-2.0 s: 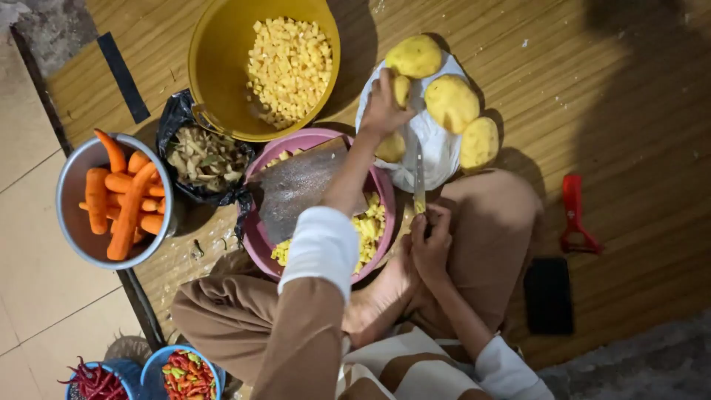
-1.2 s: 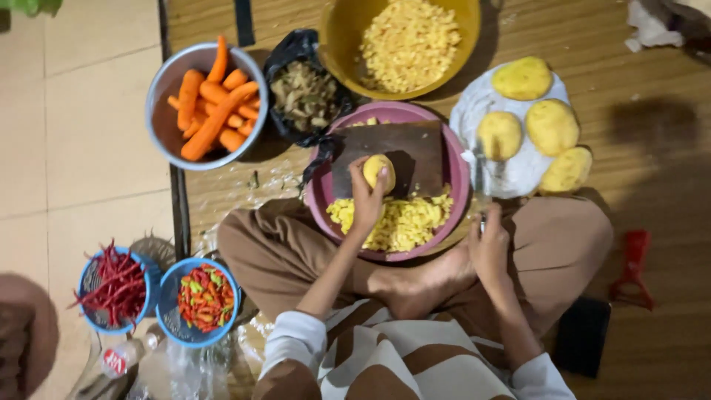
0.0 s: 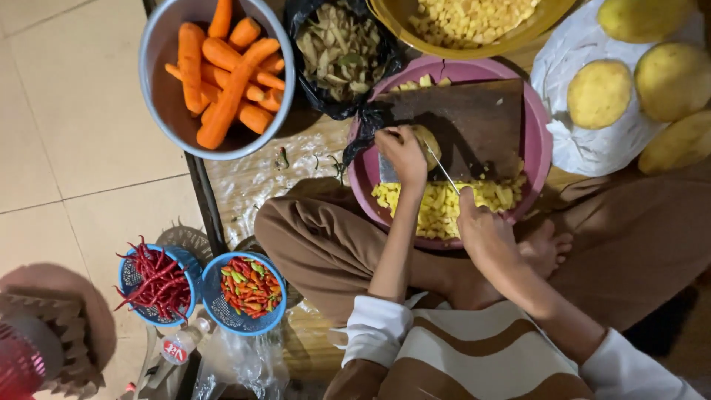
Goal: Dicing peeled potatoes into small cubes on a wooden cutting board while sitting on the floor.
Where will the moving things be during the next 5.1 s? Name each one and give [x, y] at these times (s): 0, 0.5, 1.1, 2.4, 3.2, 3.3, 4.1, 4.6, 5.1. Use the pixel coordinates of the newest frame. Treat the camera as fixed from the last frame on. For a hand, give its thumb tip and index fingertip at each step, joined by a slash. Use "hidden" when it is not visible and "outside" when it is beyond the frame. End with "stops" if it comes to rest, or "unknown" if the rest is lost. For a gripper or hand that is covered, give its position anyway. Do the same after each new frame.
peeled potato: [423, 147] [424, 145] [427, 150] [416, 147] [420, 145] [421, 145] [421, 138] [416, 160] [428, 181]
kitchen knife: [447, 176] [445, 166] [437, 153] [428, 159] [443, 181] [442, 178] [428, 150] [429, 167] [454, 162]
left hand: [405, 130]/[399, 133] [401, 125]/[399, 130] [400, 132]/[401, 136] [387, 133]/[385, 134] [392, 128]/[394, 131] [391, 127]/[395, 131] [397, 126]/[396, 128] [395, 141]/[400, 148] [425, 186]/[433, 167]
right hand: [466, 223]/[467, 201] [463, 207]/[463, 184] [453, 183]/[453, 171] [442, 192]/[447, 177] [466, 229]/[460, 190] [462, 222]/[460, 186] [445, 197]/[445, 170] [448, 198]/[448, 183] [467, 199]/[473, 187]

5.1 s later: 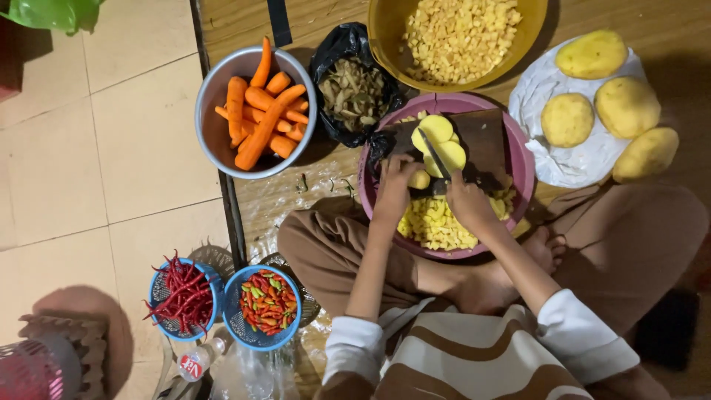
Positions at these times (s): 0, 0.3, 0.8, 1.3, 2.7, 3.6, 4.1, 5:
peeled potato: [418, 178] [416, 173] [419, 175] [419, 172] [420, 175] [418, 172] [419, 171] [430, 159]
kitchen knife: [437, 159] [439, 179] [445, 190] [441, 189] [434, 186] [419, 169] [417, 162] [475, 174]
left hand: [415, 183]/[421, 165] [418, 183]/[397, 176] [424, 173]/[409, 176] [412, 166]/[407, 165] [413, 171]/[408, 168] [404, 161]/[412, 181] [407, 162]/[411, 180] [443, 149]/[402, 150]
right hand: [448, 188]/[453, 180] [454, 213]/[449, 192] [465, 222]/[458, 206] [460, 224]/[455, 206] [455, 227]/[451, 202] [440, 200]/[441, 188] [435, 199]/[439, 184] [480, 213]/[491, 206]

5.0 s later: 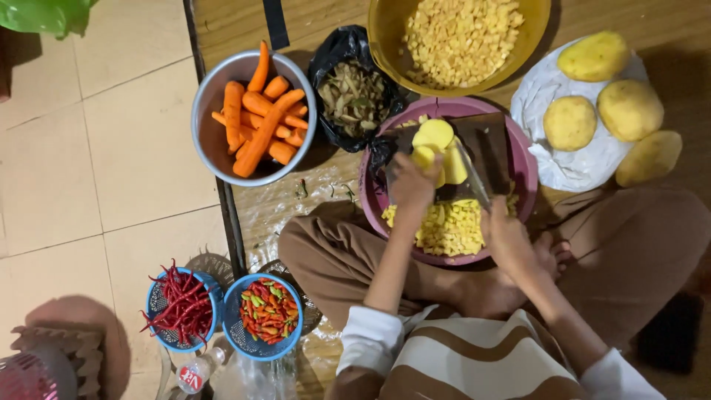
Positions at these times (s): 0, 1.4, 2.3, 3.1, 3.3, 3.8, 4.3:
peeled potato: [428, 164] [400, 188] [407, 187] [409, 180] [410, 177] [412, 177] [420, 179]
kitchen knife: [473, 178] [445, 200] [422, 181] [419, 176] [416, 173] [411, 173] [409, 180]
left hand: [441, 154]/[400, 156] [413, 208]/[379, 174] [404, 184]/[392, 176] [406, 175]/[395, 173] [406, 172]/[398, 171] [406, 174]/[396, 172] [412, 179]/[398, 175]
right hand: [480, 217]/[490, 210] [462, 228]/[468, 222] [443, 211]/[440, 197] [442, 202]/[440, 193] [434, 193]/[436, 191] [431, 196]/[431, 192] [430, 204]/[432, 191]

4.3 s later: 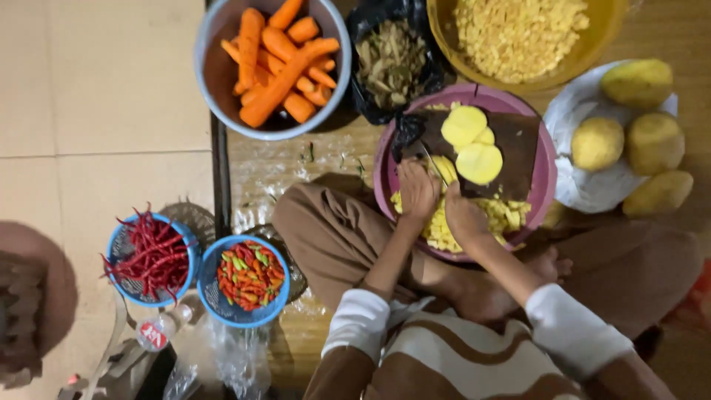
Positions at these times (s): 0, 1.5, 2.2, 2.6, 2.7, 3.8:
peeled potato: [441, 171] [430, 186] [438, 191] [431, 184] [437, 184] [426, 175]
kitchen knife: [438, 170] [430, 172] [437, 201] [429, 194] [433, 190] [422, 169]
left hand: [433, 170]/[418, 162] [429, 199]/[410, 181] [429, 204]/[416, 188] [428, 198]/[420, 189] [430, 199]/[423, 191] [424, 192]/[416, 184]
right hand: [457, 201]/[457, 187] [448, 203]/[453, 181] [460, 234]/[459, 215] [454, 228]/[455, 211] [450, 220]/[453, 209] [436, 201]/[447, 181]

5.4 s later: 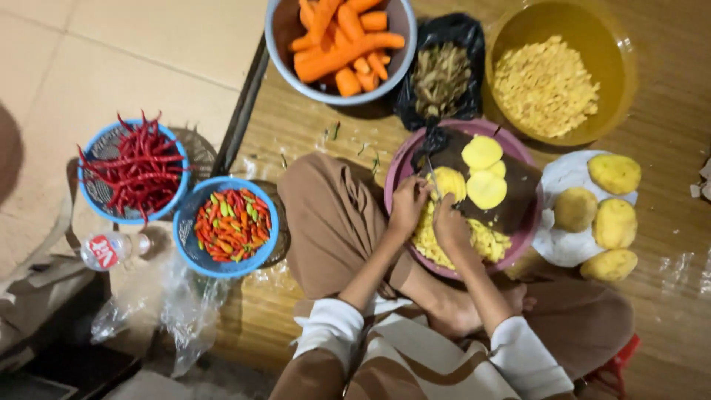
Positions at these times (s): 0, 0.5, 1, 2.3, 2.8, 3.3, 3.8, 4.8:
kitchen knife: [435, 182] [476, 174] [526, 243] [510, 254] [493, 246] [492, 246] [477, 219] [470, 193]
left hand: [428, 189]/[426, 185] [442, 192]/[422, 185] [459, 189]/[439, 175] [445, 209]/[455, 187] [466, 193]/[439, 168] [452, 202]/[447, 165] [460, 213]/[459, 173] [457, 197]/[449, 167]
right hand: [434, 209]/[445, 203] [464, 205]/[475, 202] [517, 276]/[522, 276] [509, 283]/[516, 284] [494, 281]/[502, 275] [491, 277]/[497, 277] [475, 250]/[478, 249] [474, 224]/[477, 218]

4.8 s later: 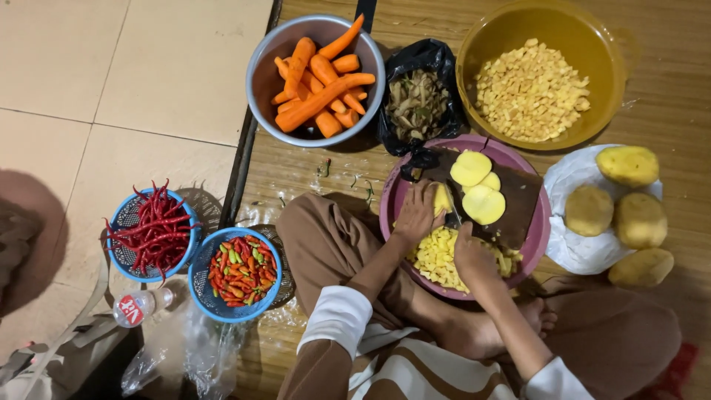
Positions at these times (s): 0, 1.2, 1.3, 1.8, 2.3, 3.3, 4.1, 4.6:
kitchen knife: [453, 207] [443, 197] [443, 200] [439, 198] [439, 199] [442, 212] [450, 216] [448, 209]
left hand: [448, 211]/[435, 183] [442, 208]/[431, 185] [441, 208]/[429, 186] [438, 206]/[428, 188] [438, 204]/[427, 190] [437, 213]/[430, 196] [443, 220]/[434, 196] [433, 215]/[424, 191]
right hand: [460, 236]/[466, 230] [452, 228]/[457, 216] [452, 223]/[459, 220] [436, 234]/[452, 215] [446, 230]/[457, 218] [449, 240]/[458, 234] [457, 248]/[463, 243] [458, 229]/[461, 243]

